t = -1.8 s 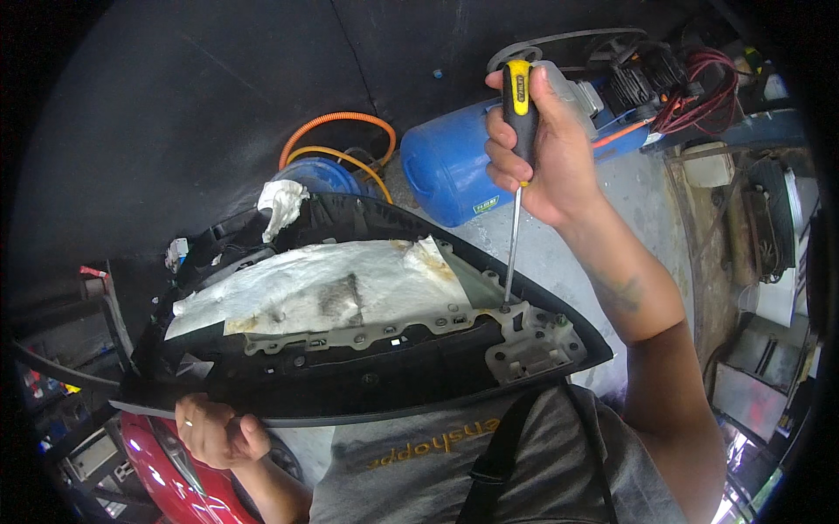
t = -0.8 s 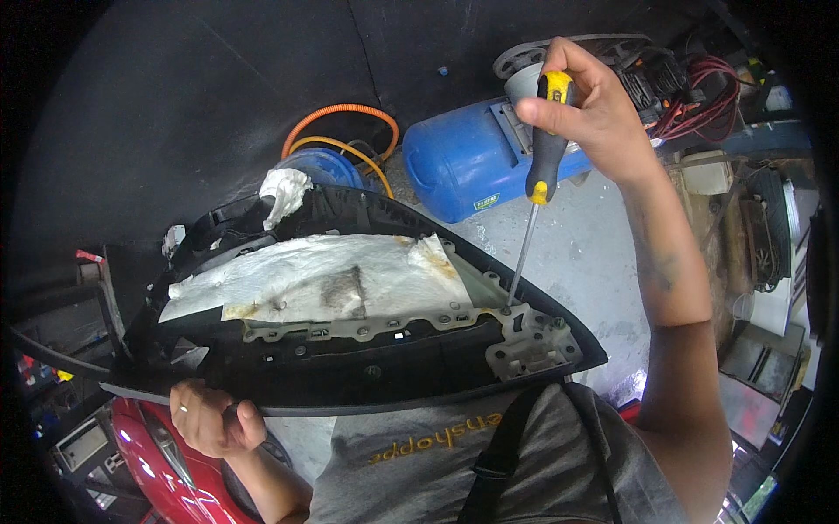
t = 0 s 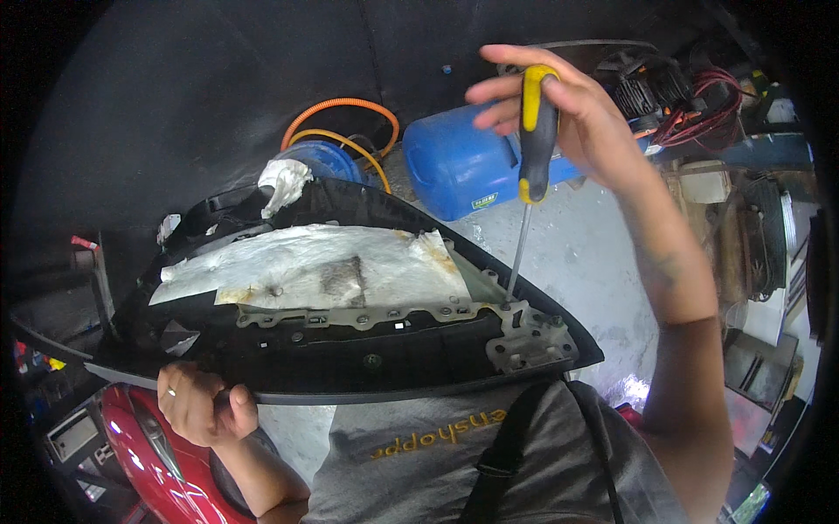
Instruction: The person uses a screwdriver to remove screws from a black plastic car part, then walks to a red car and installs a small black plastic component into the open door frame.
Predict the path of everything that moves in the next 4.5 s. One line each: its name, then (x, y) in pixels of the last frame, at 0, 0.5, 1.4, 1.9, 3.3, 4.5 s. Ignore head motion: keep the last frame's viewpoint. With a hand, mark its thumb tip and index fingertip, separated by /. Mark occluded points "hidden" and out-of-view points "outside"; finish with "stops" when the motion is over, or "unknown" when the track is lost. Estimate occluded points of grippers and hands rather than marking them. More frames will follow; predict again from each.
yellow and black screwdriver: (534, 170) (532, 186) (530, 185) (539, 193) (530, 182) (526, 181)
left hand: (239, 384)/(217, 385) (237, 379)/(216, 384) (236, 377)/(216, 383) (234, 377)/(214, 384) (231, 373)/(215, 388) (225, 368)/(214, 386)
right hand: (546, 64)/(510, 102) (539, 68)/(511, 78) (538, 73)/(500, 84) (568, 79)/(542, 82) (550, 96)/(531, 76) (540, 72)/(524, 86)

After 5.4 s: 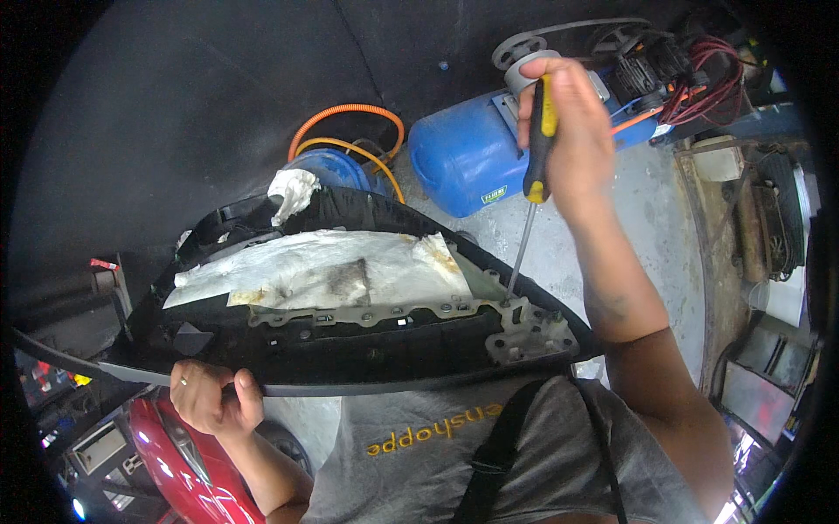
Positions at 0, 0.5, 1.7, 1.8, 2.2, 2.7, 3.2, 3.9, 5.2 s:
yellow and black screwdriver: (536, 173) (527, 170) (428, 122) (431, 121) (417, 132) (425, 131) (429, 133) (426, 137) (413, 145)
left hand: (240, 365)/(229, 382) (238, 363)/(228, 380) (244, 363)/(233, 389) (245, 363)/(234, 391) (244, 360)/(233, 387) (229, 255)/(221, 254) (443, 104)/(439, 92) (434, 139)/(427, 144) (454, 138)/(461, 164)
right hand: (551, 65)/(510, 77) (526, 62)/(503, 75) (395, 29)/(390, 25) (396, 36)/(391, 30) (389, 44)/(370, 44) (397, 56)/(397, 45) (411, 22)/(405, 37) (377, 61)/(412, 48) (363, 86)/(382, 65)

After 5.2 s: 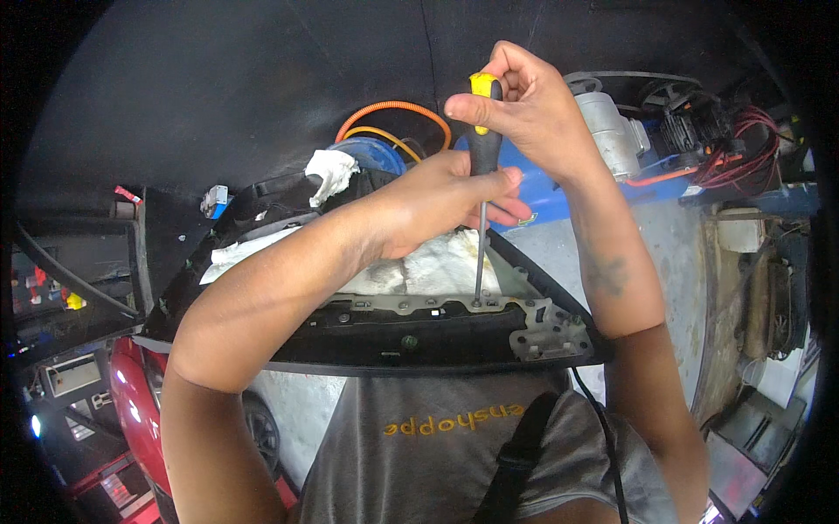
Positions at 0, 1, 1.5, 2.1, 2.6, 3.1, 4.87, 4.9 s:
yellow and black screwdriver: (484, 170) (493, 174) (491, 184) (482, 193) (486, 192) (496, 191) (403, 159) (402, 159)
black plastic car trim panel with white padding: (384, 283) (384, 283) (384, 283) (384, 283) (384, 283) (384, 283) (343, 286) (343, 286)
left hand: (522, 175)/(519, 194) (520, 191)/(519, 219) (510, 206)/(518, 233) (494, 273)/(487, 289) (491, 266)/(486, 278) (491, 264)/(489, 275) (338, 386)/(331, 367) (339, 384)/(331, 366)
right hand: (452, 107)/(470, 88) (462, 92)/(489, 101) (465, 85)/(468, 83) (474, 66)/(472, 103) (469, 84)/(459, 111) (467, 101)/(472, 103) (382, 128)/(373, 61) (379, 129)/(372, 63)

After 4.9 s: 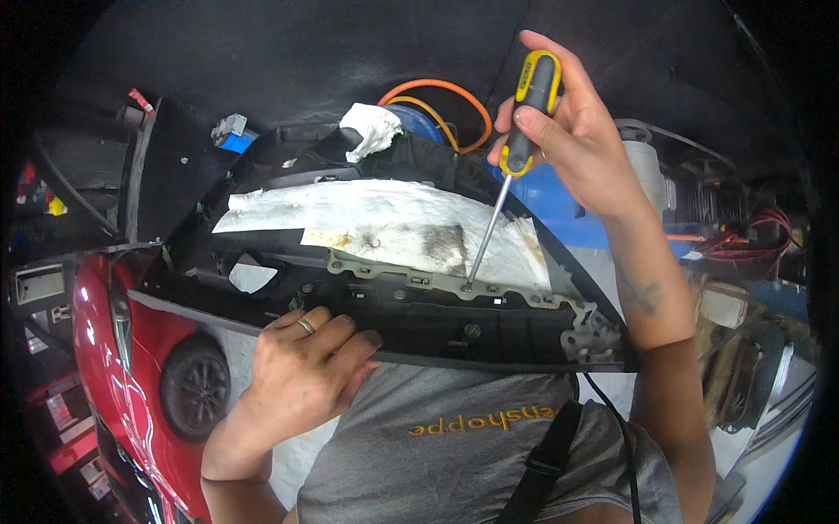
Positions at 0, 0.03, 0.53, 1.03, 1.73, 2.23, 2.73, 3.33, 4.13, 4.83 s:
yellow and black screwdriver: (518, 151) (515, 150) (509, 150) (515, 162) (506, 161) (520, 176) (525, 175) (508, 165) stops
right hand: (517, 114)/(519, 45) (512, 113)/(514, 45) (548, 67)/(498, 38) (506, 84)/(527, 83) (510, 82)/(478, 59) (529, 128)/(532, 98) (541, 148)/(545, 120) (518, 131)/(523, 115) (524, 123)/(524, 105) (502, 125)/(526, 117)

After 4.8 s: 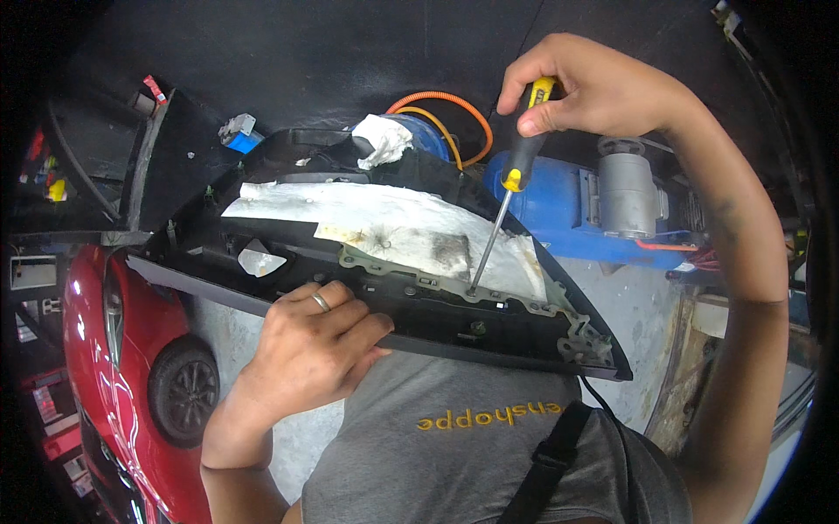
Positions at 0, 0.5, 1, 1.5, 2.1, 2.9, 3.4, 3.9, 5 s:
yellow and black screwdriver: (519, 166) (518, 166) (518, 165) (522, 171) (523, 169) (512, 165) (463, 106) (445, 140) (433, 144)
black plastic car trim panel with white padding: (395, 258) (396, 257) (398, 258) (397, 259) (397, 259) (399, 257) (383, 248) stops
left hand: (383, 354)/(379, 328) (379, 355)/(380, 330) (380, 356)/(379, 329) (380, 355)/(379, 329) (383, 353)/(379, 331) (359, 346)/(356, 320) (328, 344)/(325, 323) stops
right hand: (514, 127)/(535, 123) (528, 129)/(523, 105) (533, 132)/(518, 102) (513, 118)/(545, 111) (512, 113)/(539, 107) (514, 142)/(502, 95) (473, 35)/outside (445, 93)/(431, 43) (427, 62)/(435, 72)

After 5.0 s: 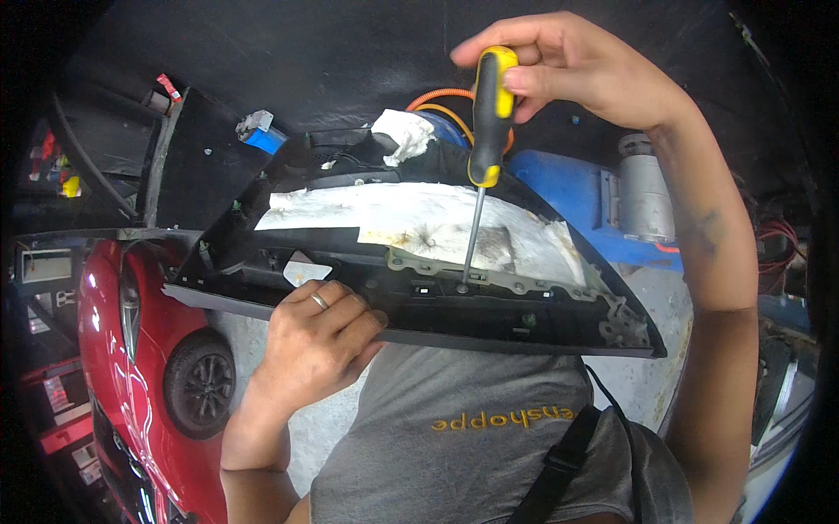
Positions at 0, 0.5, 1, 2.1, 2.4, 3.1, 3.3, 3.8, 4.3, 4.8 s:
yellow and black screwdriver: (486, 157) (490, 162) (493, 166) (501, 173) (488, 169) (489, 163) (507, 177) (508, 179) (505, 171) (496, 167)
right hand: (483, 77)/(483, 83) (506, 84)/(475, 89) (488, 130)/(474, 95) (482, 130)/(521, 117) (487, 145)/(483, 103) (499, 142)/(498, 107) (481, 134)/(524, 110) (501, 150)/(533, 120) (501, 147)/(519, 118) (517, 146)/(510, 116)

